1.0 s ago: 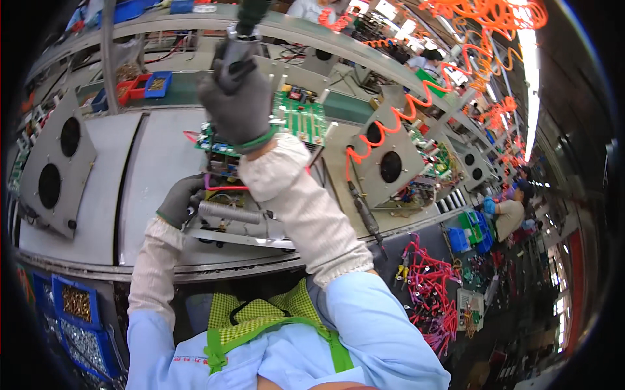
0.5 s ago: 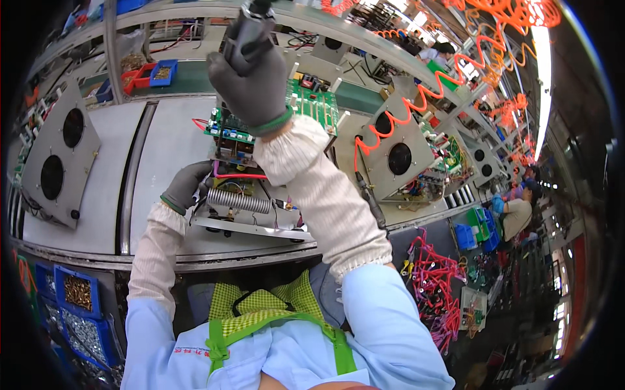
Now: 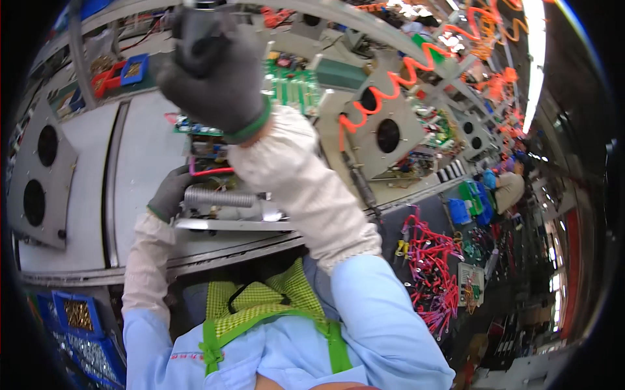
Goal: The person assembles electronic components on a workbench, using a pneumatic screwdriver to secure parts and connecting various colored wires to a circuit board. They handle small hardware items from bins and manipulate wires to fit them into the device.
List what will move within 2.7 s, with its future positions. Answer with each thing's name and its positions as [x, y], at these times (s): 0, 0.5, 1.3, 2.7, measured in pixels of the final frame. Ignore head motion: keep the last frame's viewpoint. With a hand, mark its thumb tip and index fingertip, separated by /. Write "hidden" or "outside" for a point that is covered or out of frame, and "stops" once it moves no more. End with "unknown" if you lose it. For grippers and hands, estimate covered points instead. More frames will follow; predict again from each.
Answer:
grey pneumatic screwdriver: [202, 34] [200, 41] [292, 58] [310, 62]
small silver wrench: [180, 212] [196, 195] [204, 185] [204, 182]
left hand: [198, 175]/[208, 171] [213, 169]/[220, 173] [219, 160]/[229, 163] [220, 159]/[223, 167]
right hand: [168, 67]/[184, 37] [194, 20]/outside [272, 49]/[279, 31] [303, 35]/[311, 18]

